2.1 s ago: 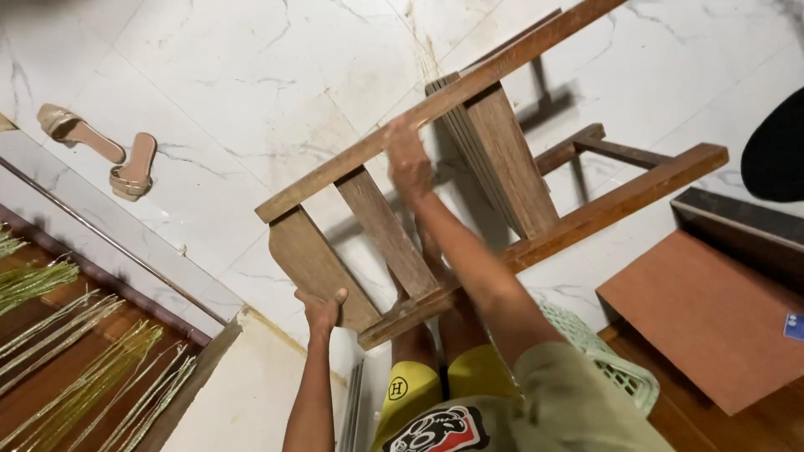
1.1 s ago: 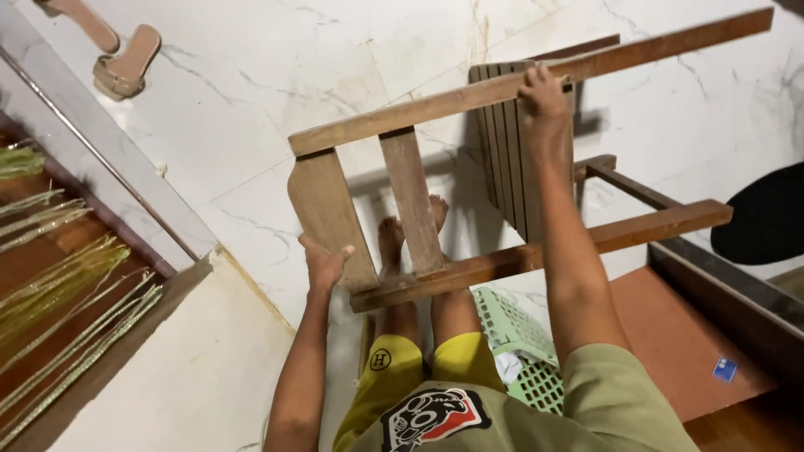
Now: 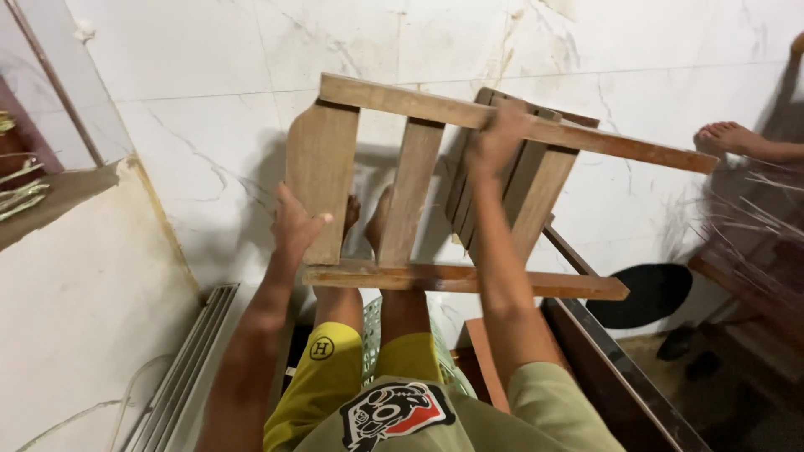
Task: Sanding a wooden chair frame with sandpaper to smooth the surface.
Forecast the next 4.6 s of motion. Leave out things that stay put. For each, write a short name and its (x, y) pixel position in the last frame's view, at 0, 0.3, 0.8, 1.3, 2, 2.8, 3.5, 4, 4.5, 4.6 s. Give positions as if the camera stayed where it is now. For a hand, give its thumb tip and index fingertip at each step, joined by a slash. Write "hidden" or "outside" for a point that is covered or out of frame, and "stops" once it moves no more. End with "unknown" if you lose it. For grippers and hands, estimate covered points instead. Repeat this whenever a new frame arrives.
wooden chair: (484, 195) (479, 196) (479, 199) (481, 200) (484, 198) (485, 194) (512, 200) (538, 200) (548, 198) (553, 201)
folded piece of sandpaper: (509, 116) (378, 82) (388, 82) (406, 92) (417, 90) (372, 70) (544, 117) (615, 136) (591, 125) (660, 141)
left hand: (325, 216)/(279, 183) (327, 217)/(283, 186) (331, 216)/(285, 187) (329, 216)/(286, 187) (329, 214)/(281, 181) (329, 210)/(278, 174) (355, 190)/(312, 148) (525, 130)/(532, 112) (527, 128)/(534, 114) (532, 127)/(538, 112)
right hand: (494, 122)/(489, 101) (376, 99)/(356, 94) (388, 102)/(374, 78) (399, 92)/(388, 106) (418, 99)/(404, 81) (366, 91)/(361, 61) (522, 128)/(533, 104) (603, 141)/(602, 124) (577, 141)/(587, 119) (640, 145)/(646, 130)

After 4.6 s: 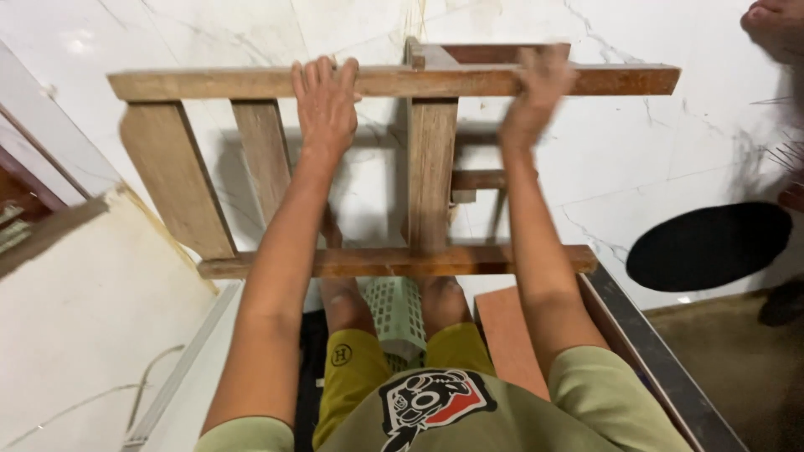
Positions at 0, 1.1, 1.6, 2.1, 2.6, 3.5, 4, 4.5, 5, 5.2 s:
folded piece of sandpaper: (545, 63) (422, 64) (429, 80) (431, 72) (419, 62) (429, 64) (479, 76) (503, 74) (410, 74) (487, 83)
right hand: (519, 74)/(522, 52) (403, 87)/(405, 71) (416, 101)/(418, 88) (420, 96)/(425, 77) (421, 88)/(403, 63) (421, 94)/(419, 66) (458, 101)/(475, 88) (474, 95)/(482, 73) (413, 98)/(409, 70) (461, 98)/(453, 78)

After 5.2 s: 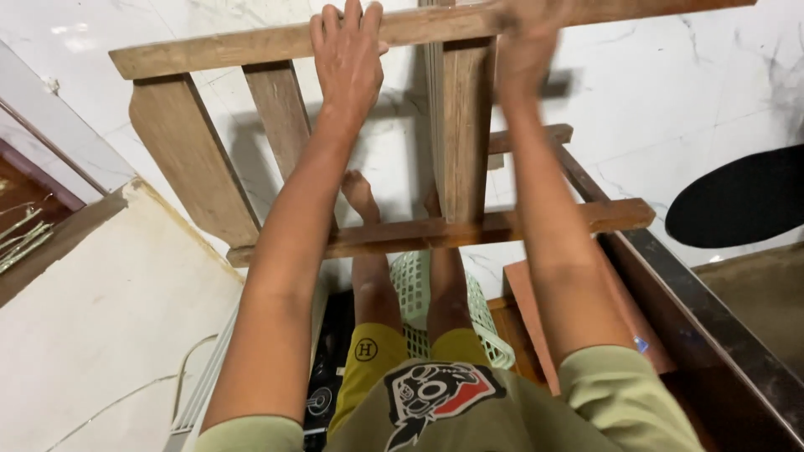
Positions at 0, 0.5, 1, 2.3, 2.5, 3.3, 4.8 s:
folded piece of sandpaper: (528, 10) (564, 8) outside outside outside (513, 3) outside
left hand: (380, 39)/(374, 11) (378, 36)/(375, 17) (384, 37)/(375, 13) (381, 37)/(375, 15) (384, 34)/(376, 14) (383, 36)/(375, 15) (469, 37)/outside
right hand: (495, 34)/(487, 8) (517, 10)/(500, 4) (515, 4)/outside (503, 38)/(479, 11) (581, 39)/(575, 4) (490, 20)/outside (524, 15)/outside

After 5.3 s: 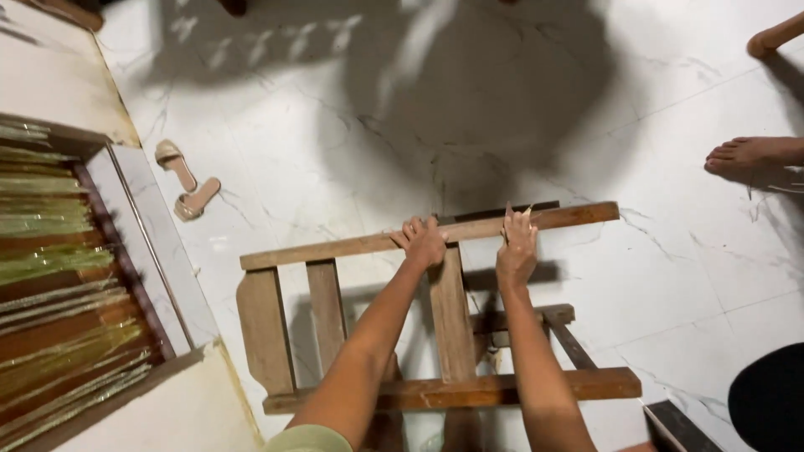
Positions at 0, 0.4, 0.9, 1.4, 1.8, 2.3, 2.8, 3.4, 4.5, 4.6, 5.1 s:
wooden chair: (442, 311) (442, 314) (442, 314) (439, 324) (432, 323) (427, 314) (392, 312) (392, 324) (404, 315) (405, 320) (420, 320)
folded piece of sandpaper: (518, 216) (524, 227) (524, 219) (552, 211) (550, 213) (506, 223) (424, 231) (493, 320) (560, 380) (562, 390) (570, 392)
left hand: (445, 236)/(433, 227) (447, 236)/(433, 230) (450, 236)/(436, 229) (442, 254)/(432, 228) (346, 394)/(338, 378) (314, 450)/outside (288, 399)/(287, 418) (316, 400)/(307, 389) (392, 395)/(387, 376) (393, 396)/(388, 377) (436, 324)/(416, 300)
right hand: (504, 231)/(507, 216) (515, 246)/(509, 226) (523, 238)/(516, 221) (541, 228)/(541, 209) (543, 218)/(543, 209) (501, 228)/(503, 229) (427, 249)/(418, 233) (491, 322)/(486, 312) (564, 389)/(562, 372) (564, 395)/(566, 380) (576, 401)/(582, 384)

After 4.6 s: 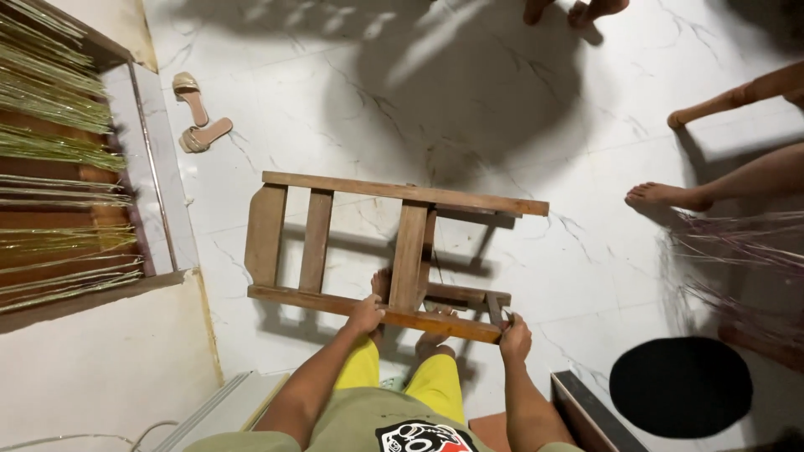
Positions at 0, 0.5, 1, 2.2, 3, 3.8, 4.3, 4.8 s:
wooden chair: (402, 256) (414, 257) (424, 255) (425, 250) (424, 250) stops
folded piece of sandpaper: (507, 320) (511, 327) (557, 261) (546, 226) (470, 201) (472, 203) (471, 202) (498, 205)
left hand: (384, 310)/(380, 298) (428, 259)/(415, 241) (441, 250)/(419, 222) (442, 220)/(418, 217) stops
right hand: (509, 322)/(511, 314) (514, 333)/(521, 322) (555, 270)/(559, 264) (544, 234)/(536, 229) (473, 218)/(475, 201) (480, 218)/(476, 214) (479, 223)/(471, 208) (499, 221)/(489, 208)

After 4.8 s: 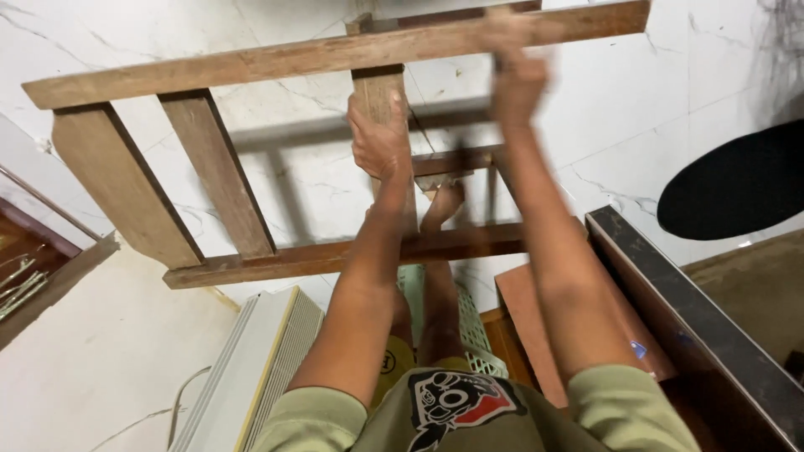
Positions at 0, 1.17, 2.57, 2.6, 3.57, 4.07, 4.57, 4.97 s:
wooden chair: (374, 151) (374, 155) (378, 154) (377, 154) (395, 152) (391, 156) (389, 164) (388, 152)
folded piece of sandpaper: (505, 23) (411, 28) (436, 14) (467, 16) (604, 35) (581, 30) (549, 38) (603, 40)
right hand: (511, 59)/(487, 37) (407, 45)/(389, 33) (431, 83)/(432, 27) (467, 75)/(460, 26) (592, 41)/(616, 23) (578, 50)/(581, 35) (566, 52)/(589, 49) (574, 59)/(599, 40)

